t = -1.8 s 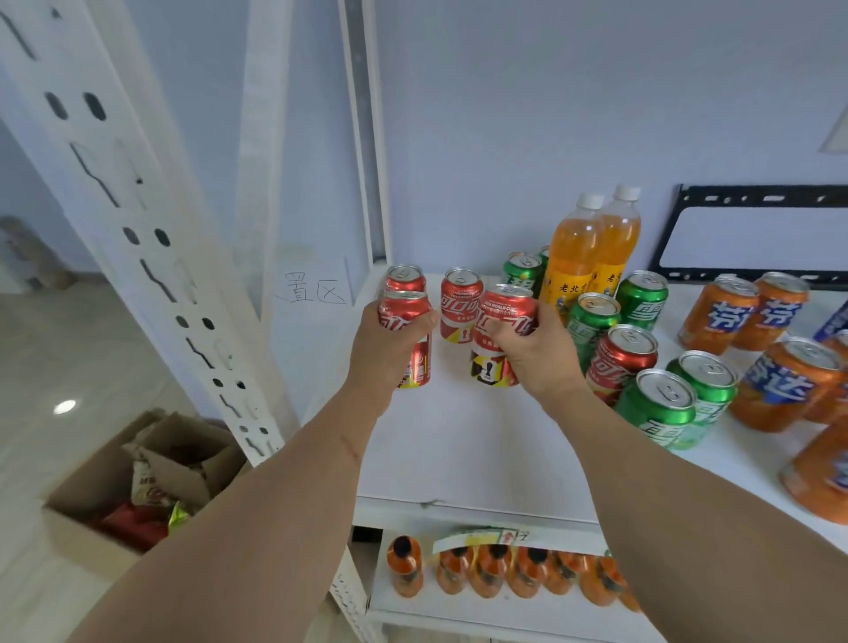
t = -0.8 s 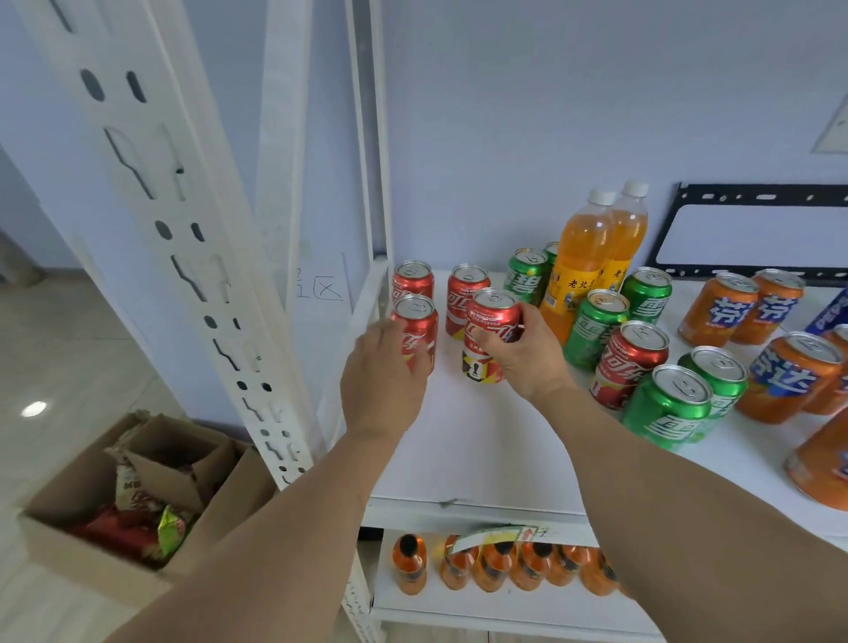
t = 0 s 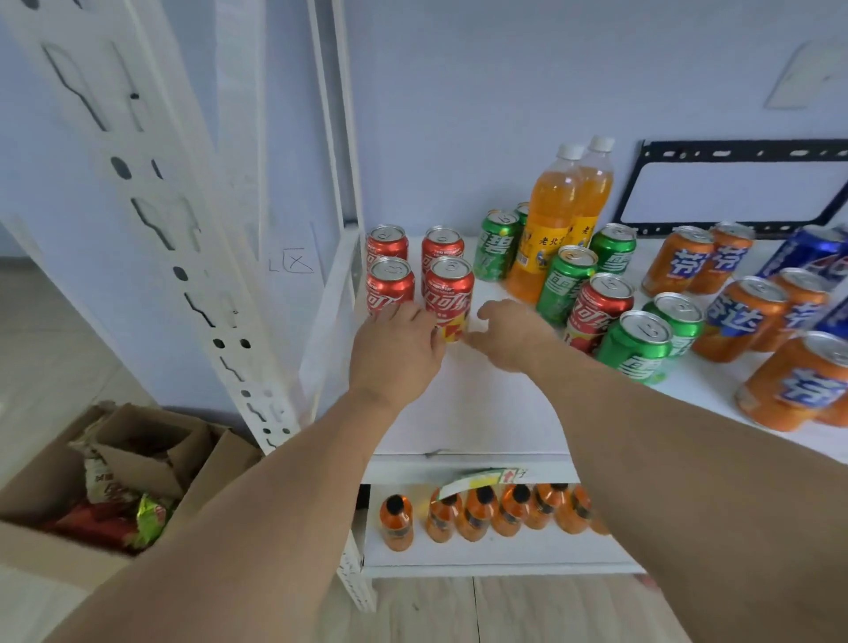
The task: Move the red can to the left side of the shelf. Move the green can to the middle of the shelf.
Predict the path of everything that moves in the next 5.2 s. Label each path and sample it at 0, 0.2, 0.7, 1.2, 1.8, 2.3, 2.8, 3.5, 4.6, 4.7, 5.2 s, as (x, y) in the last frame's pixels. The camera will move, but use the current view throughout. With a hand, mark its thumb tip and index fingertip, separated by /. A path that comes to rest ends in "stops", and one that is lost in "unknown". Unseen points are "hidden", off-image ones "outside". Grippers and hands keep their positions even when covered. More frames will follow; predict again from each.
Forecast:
green Sprite can: (632, 346) (632, 346) (632, 346) (632, 346) (632, 346) (632, 346) (630, 362) (633, 391) (621, 386) stops
green Sprite can: (670, 329) (670, 329) (670, 329) (670, 329) (670, 329) (670, 329) (677, 345) (723, 394) (685, 389) stops
left hand: (435, 327)/(426, 326) (474, 339)/(459, 337) (599, 368)/(579, 362) (615, 282)/(582, 272) (644, 303)/(606, 281) (625, 301)/(594, 301) (666, 368)/(622, 325) (687, 402)/(626, 348) (670, 285)/(624, 284) (657, 273)/(616, 265) (632, 291)/(592, 280)
right hand: (463, 332)/(483, 310) (527, 323)/(534, 319) (707, 316)/(699, 298) (666, 255)/(675, 251) (650, 240)/(646, 270) (684, 266)/(657, 280) (685, 330)/(668, 319) (755, 378)/(715, 357) (721, 269)/(712, 259) (711, 259)/(707, 250) (629, 233)/(633, 252)

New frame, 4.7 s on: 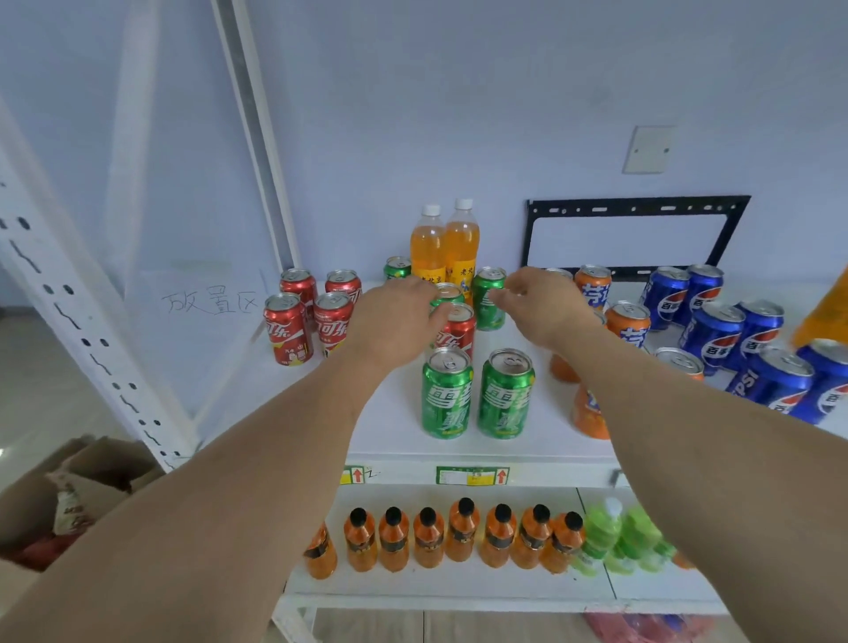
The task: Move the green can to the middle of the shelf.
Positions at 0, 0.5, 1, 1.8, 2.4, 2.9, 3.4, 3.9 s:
red Coca-Cola can: (456, 330) (456, 330) (452, 335) (411, 329) (407, 332) (394, 330) (340, 342) (259, 375)
green Sprite can: (448, 294) (448, 294) (446, 295) (491, 305) (502, 340) stops
left hand: (448, 296)/(433, 292) (464, 315)/(448, 309) (468, 346)/(462, 312) (427, 319)/(419, 300) (421, 320)/(415, 301) (410, 325)/(402, 299) (359, 342)/(351, 306) (275, 376)/(257, 343)
right hand: (491, 285)/(508, 280) (459, 269)/(476, 285) (425, 303)/(452, 302) (481, 287)/(488, 284) (494, 340)/(497, 328) (491, 326)/(495, 311) (388, 328)/(401, 334) (316, 389)/(330, 384)

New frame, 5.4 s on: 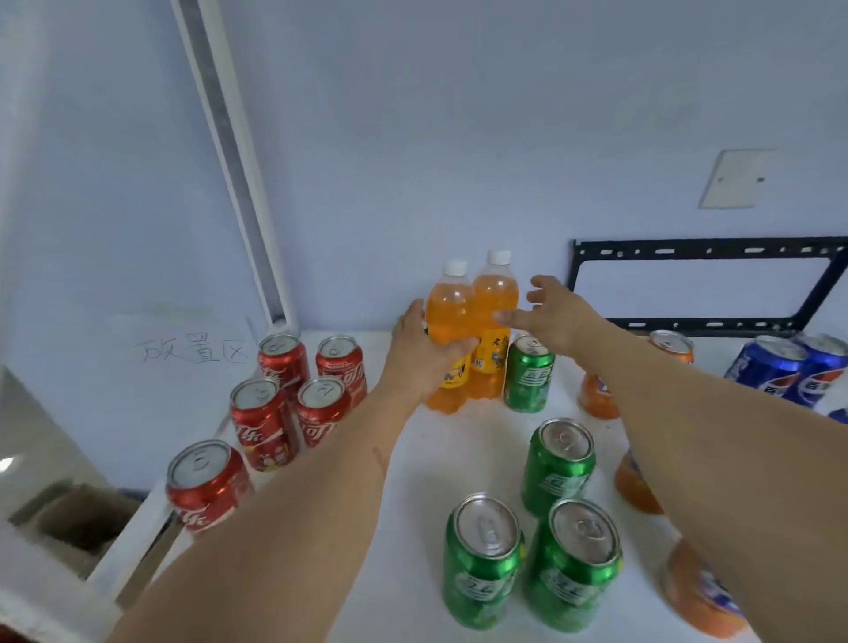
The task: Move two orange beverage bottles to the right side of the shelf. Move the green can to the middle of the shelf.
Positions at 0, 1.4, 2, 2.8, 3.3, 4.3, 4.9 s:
orange soda bottle with white cap: (449, 337) (329, 499) hidden outside outside outside outside
orange soda bottle with white cap: (492, 325) (511, 389) hidden outside outside outside outside
left hand: (482, 334)/(440, 308) (340, 420)/(350, 403) unknown

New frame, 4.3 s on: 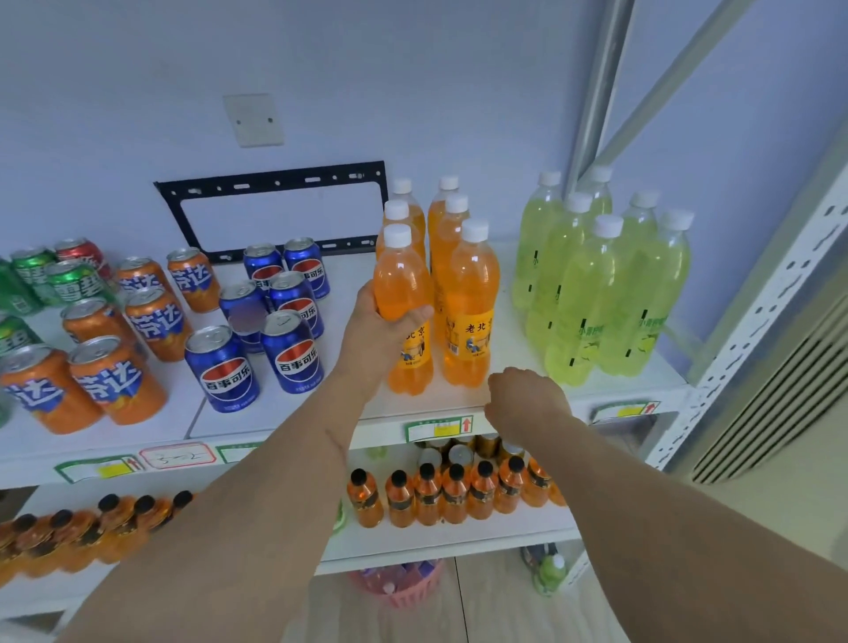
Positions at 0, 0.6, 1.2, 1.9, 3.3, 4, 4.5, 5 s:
green Sprite can: (76, 282) (76, 282) (76, 282) (76, 282) outside outside outside outside
left hand: (433, 304)/(393, 278) (259, 416)/(242, 420) outside outside outside outside outside outside/(2, 250)
right hand: (502, 398)/(501, 398) (324, 399)/(332, 398) outside (5, 269)/(45, 241) outside/(31, 248) outside outside outside/(19, 289)

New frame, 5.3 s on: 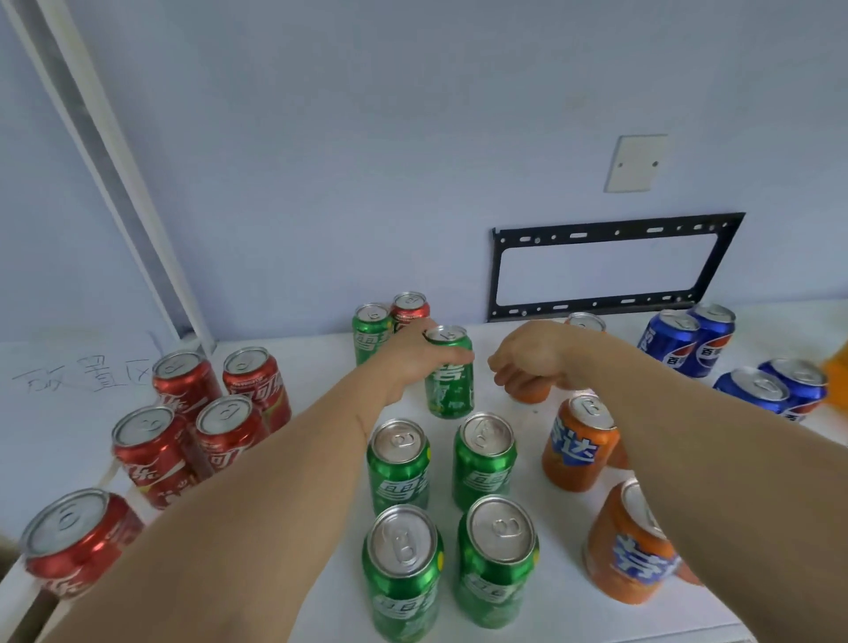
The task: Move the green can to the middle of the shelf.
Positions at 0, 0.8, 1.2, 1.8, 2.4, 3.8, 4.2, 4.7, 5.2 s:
red Coca-Cola can: (80, 544) (80, 544) (80, 544) (80, 544) (80, 544) (80, 544) (80, 544) (80, 544) (76, 561)
red Coca-Cola can: (409, 312) (409, 312) (409, 312) (411, 324) (457, 290) (334, 448) (223, 584) (185, 586) (211, 560)
green Sprite can: (449, 371) (465, 382) stops
green Sprite can: (372, 331) (372, 331) (372, 331) (370, 334) (381, 340) hidden (384, 397) stops
left hand: (472, 358)/(457, 345) (465, 340)/(445, 342) (401, 327)/(340, 301) (395, 335)/(370, 316) (403, 318)/(382, 305) (265, 471)/(244, 479) outside outside (125, 597)/(60, 529)
right hand: (490, 364)/(495, 372) (484, 324)/(491, 335) (411, 318)/(424, 275) (397, 329)/(407, 300) (448, 269)/(457, 249) (313, 444)/(332, 362) (197, 598)/(217, 490) (144, 623)/(196, 489) (144, 636)/(245, 517)

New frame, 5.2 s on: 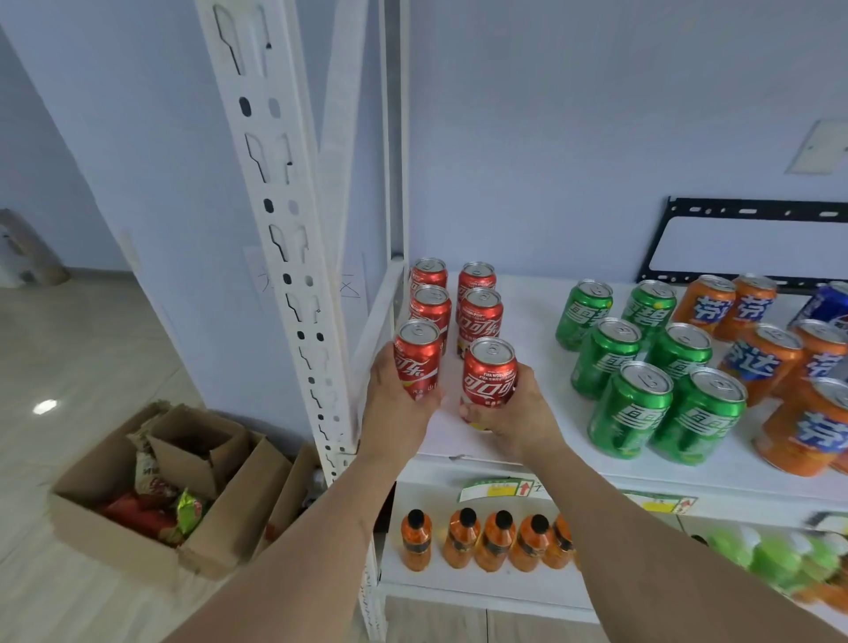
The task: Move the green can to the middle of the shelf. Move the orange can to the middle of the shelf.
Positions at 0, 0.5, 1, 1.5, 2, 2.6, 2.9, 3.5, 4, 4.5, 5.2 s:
green Sprite can: (647, 308) (647, 308) (647, 308) (647, 308) (647, 308) (647, 308) (647, 308) (647, 308) (647, 308) (651, 311) (671, 305)
green Sprite can: (583, 314) (583, 314) (583, 314) (583, 314) (583, 314) (583, 314) (583, 314) (583, 314) (583, 314) (593, 304) (610, 294)
left hand: (443, 388)/(399, 343) (451, 391)/(417, 358) (449, 284)/(426, 279) (446, 321)/(390, 301) (452, 318)/(433, 297) (446, 265)/(411, 248) (452, 273)/(420, 261) (506, 244)/(487, 237) (619, 297)/(580, 266) (615, 304)/(595, 292) (656, 342)/(615, 324)
right hand: (455, 413)/(498, 366) (466, 405)/(495, 362) (476, 295)/(494, 284) (464, 312)/(487, 293) (466, 315)/(488, 295) (471, 274)/(499, 262) (463, 280)/(483, 271) (544, 259)/(558, 270) (642, 291)/(664, 271) (637, 307)/(653, 305) (667, 327)/(671, 320)

